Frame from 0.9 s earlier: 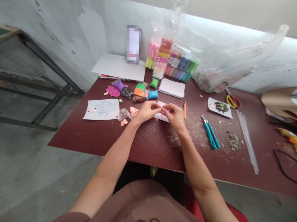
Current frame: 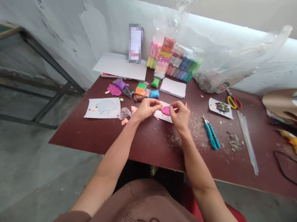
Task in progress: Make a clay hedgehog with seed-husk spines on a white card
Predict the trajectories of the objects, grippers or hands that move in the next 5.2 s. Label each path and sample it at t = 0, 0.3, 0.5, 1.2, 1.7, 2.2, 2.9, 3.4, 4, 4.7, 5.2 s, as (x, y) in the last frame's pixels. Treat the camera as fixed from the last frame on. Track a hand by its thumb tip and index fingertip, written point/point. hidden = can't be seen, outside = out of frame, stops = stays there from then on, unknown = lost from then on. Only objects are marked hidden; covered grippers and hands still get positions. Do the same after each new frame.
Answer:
small peach clay scrap: (157, 119) (155, 121) (160, 128) (158, 132) stops
right hand: (169, 106)/(169, 109) (156, 121)/(155, 123) (160, 120)/(155, 122) (161, 108)/(161, 112) (161, 109)/(160, 112) (161, 109)/(160, 111) (161, 109)/(160, 110) (161, 108)/(161, 111) (160, 109)/(161, 112) (162, 108)/(161, 111) (163, 109)/(161, 111)

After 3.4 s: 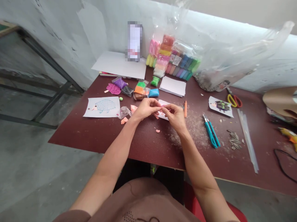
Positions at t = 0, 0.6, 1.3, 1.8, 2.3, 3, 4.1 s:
left hand: (165, 108)/(161, 108) (164, 107)/(161, 107) (167, 108)/(161, 107) (164, 109)/(162, 108) (158, 105)/(160, 101) (155, 106)/(158, 105) (157, 107)/(159, 108)

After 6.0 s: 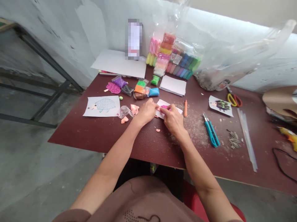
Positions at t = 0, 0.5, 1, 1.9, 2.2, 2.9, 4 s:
right hand: (165, 112)/(159, 111) (165, 111)/(159, 109) (162, 112)/(157, 109) (162, 113)/(157, 112) (162, 111)/(163, 112) (159, 115)/(159, 123) (162, 113)/(157, 110)

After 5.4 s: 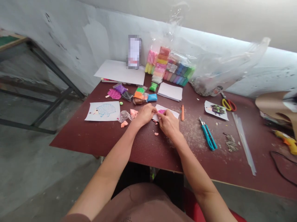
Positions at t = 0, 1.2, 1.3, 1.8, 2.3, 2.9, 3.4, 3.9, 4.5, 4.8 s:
right hand: (160, 118)/(157, 115) (160, 114)/(157, 114) (160, 114)/(156, 113) (161, 114)/(157, 113) (158, 112)/(156, 114) (156, 111)/(155, 113) (156, 111)/(154, 112) (159, 112)/(155, 112) (159, 117)/(155, 113) (163, 115)/(158, 114)

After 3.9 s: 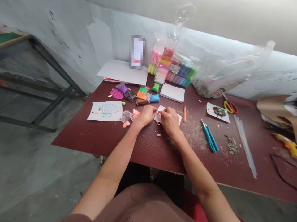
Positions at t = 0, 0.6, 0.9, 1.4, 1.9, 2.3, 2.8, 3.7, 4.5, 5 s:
small peach clay scrap: (158, 124) (158, 124) (158, 124) (158, 124) (158, 124) (158, 124) (158, 124) (164, 120) (159, 112) hidden
left hand: (153, 114)/(159, 113) (153, 114)/(159, 113) (153, 114)/(158, 113) (153, 113)/(159, 113) (154, 114)/(160, 113) (151, 113)/(156, 112) (152, 114)/(156, 112) (169, 119)/(165, 121) (160, 112)/(160, 112) (155, 117)/(156, 121)
right hand: (161, 113)/(157, 113) (161, 118)/(157, 114) (165, 116)/(160, 115) (161, 118)/(156, 114) (170, 115)/(165, 113) (181, 117)/(177, 117) (180, 110)/(176, 109) (165, 119)/(163, 121) (166, 112)/(166, 115) (162, 110)/(159, 112)

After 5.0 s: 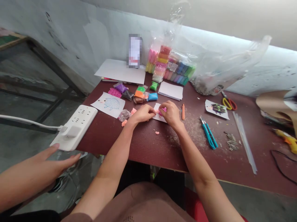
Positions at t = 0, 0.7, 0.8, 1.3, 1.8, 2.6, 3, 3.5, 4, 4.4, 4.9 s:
left hand: (153, 115)/(154, 119) (153, 116)/(156, 118) (153, 115)/(155, 119) (153, 115)/(156, 119) (153, 115)/(156, 118) (152, 115)/(155, 119) (152, 116)/(154, 120) (152, 122)/(156, 122) (155, 123)/(155, 126) (156, 117)/(159, 119) (155, 118)/(158, 119)
right hand: (161, 108)/(158, 110) (160, 110)/(156, 113) (160, 111)/(155, 112) (160, 111)/(156, 112) (161, 110)/(157, 110) (156, 111)/(156, 114) (157, 110)/(154, 111) (174, 115)/(169, 113) (176, 118)/(174, 117) (172, 124)/(174, 122) (170, 126)/(171, 125)

